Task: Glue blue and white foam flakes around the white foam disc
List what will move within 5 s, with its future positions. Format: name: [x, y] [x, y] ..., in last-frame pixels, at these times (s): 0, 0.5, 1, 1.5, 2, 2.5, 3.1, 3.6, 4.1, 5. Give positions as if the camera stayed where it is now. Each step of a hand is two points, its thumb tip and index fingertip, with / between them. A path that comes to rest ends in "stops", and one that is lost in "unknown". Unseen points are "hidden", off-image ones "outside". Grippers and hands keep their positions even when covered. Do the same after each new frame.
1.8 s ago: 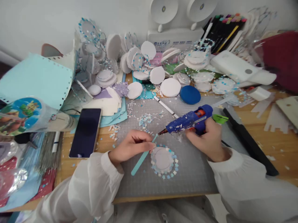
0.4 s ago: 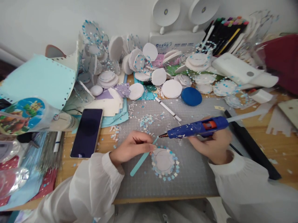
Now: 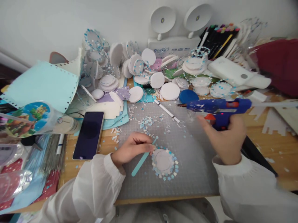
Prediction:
blue hot glue gun: [219, 107] [221, 115] [223, 123] stops
teal tweezers: [144, 157] [144, 157] [147, 160] [149, 154] [184, 122] [178, 131] [177, 132] [175, 131] stops
tiny pale blue foam flake: [157, 138] [156, 136] [154, 136] [159, 135] [165, 133] [166, 150] [164, 149] stops
left hand: [156, 147]/[149, 156] [156, 146]/[151, 155] [154, 146]/[153, 154] [150, 136]/[136, 148] [153, 139]/[148, 151] [160, 157]/[152, 162] [159, 155]/[149, 162] stops

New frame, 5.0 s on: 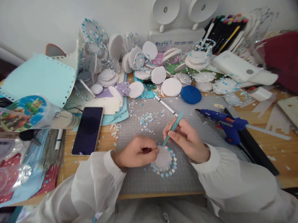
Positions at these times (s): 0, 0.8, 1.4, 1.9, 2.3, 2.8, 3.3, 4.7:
teal tweezers: [173, 129] [171, 129] [170, 129] [170, 129] [170, 128] [170, 128] [169, 128] [197, 113]
right hand: [169, 132]/[170, 132] [168, 130]/[169, 131] [168, 130]/[168, 130] [167, 130]/[168, 131] [167, 130]/[168, 132] [167, 130]/[168, 131] [164, 130]/[167, 132] [183, 114]/[189, 113]

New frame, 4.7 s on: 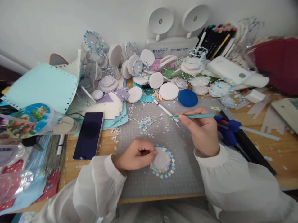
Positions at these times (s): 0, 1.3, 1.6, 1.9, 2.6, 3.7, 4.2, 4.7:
teal tweezers: [193, 116] [179, 125] [176, 128] [171, 131] [170, 129] [168, 129] [169, 127] [167, 129]
left hand: [156, 153]/[146, 160] [159, 149]/[147, 158] [160, 153]/[144, 159] [161, 153]/[142, 158] [139, 129]/[138, 149] [142, 130]/[140, 148] stops
right hand: [180, 117]/[186, 117] [167, 126]/[172, 125] [165, 129]/[167, 126] [162, 131]/[161, 130] [163, 129]/[162, 128] stops

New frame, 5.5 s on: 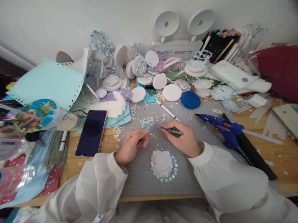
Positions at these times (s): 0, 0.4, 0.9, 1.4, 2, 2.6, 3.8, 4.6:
teal tweezers: [169, 130] [173, 126] [173, 128] [173, 129] [176, 127] [176, 128] [180, 131] [179, 126]
tiny pale blue foam flake: hidden hidden [151, 131] [153, 134] [154, 130] [154, 130] [158, 134] [162, 130]
left hand: [146, 129]/[142, 147] [147, 129]/[143, 147] [154, 134]/[155, 131] [152, 130]/[152, 132] [153, 131]/[153, 134] [154, 132]/[155, 132] [158, 135]/[156, 137] [159, 137]/[159, 140]
right hand: [163, 130]/[165, 130] [166, 126]/[169, 127] [173, 128]/[176, 127] [170, 129]/[174, 129] [174, 128]/[177, 126] [173, 129]/[176, 127] [174, 131]/[184, 128] [177, 127]/[187, 123]

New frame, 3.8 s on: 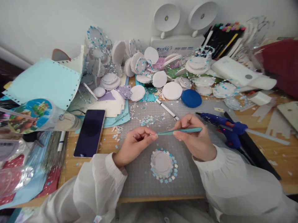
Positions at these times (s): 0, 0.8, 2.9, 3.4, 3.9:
teal tweezers: [180, 131] [180, 127] [137, 155] [140, 156] [140, 154]
tiny pale blue foam flake: [157, 134] [162, 131] hidden hidden hidden
left hand: [157, 136]/[156, 138] [158, 138]/[158, 140] [151, 134]/[144, 150] [152, 136]/[146, 155] [151, 133]/[145, 153]
right hand: [174, 132]/[185, 128] [178, 127]/[187, 122] unknown

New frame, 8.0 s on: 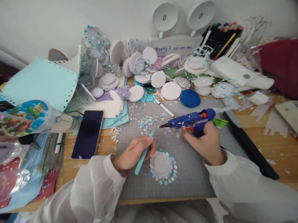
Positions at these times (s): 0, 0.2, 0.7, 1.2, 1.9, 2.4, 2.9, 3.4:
blue hot glue gun: [191, 120] [196, 115] [198, 112] [197, 114] [196, 113] [197, 113] [194, 120] [191, 123]
teal tweezers: [144, 153] [144, 142] [138, 129] [143, 127] [139, 130] [136, 132] [146, 135] [142, 138]
tiny pale blue foam flake: hidden hidden hidden hidden hidden [149, 130] [158, 131] [158, 132]
left hand: [152, 136]/[152, 156] [144, 128]/[150, 140] [142, 130]/[140, 126] [144, 132]/[144, 126] [143, 134]/[141, 132] [144, 133]/[143, 132] [150, 137]/[148, 137] [150, 137]/[148, 138]
right hand: [183, 128]/[194, 130] [185, 125]/[196, 126] [187, 124]/[196, 125] [186, 126]/[194, 124] [186, 124]/[194, 123] [186, 124]/[194, 123] [186, 128]/[193, 127] [187, 130]/[194, 131]

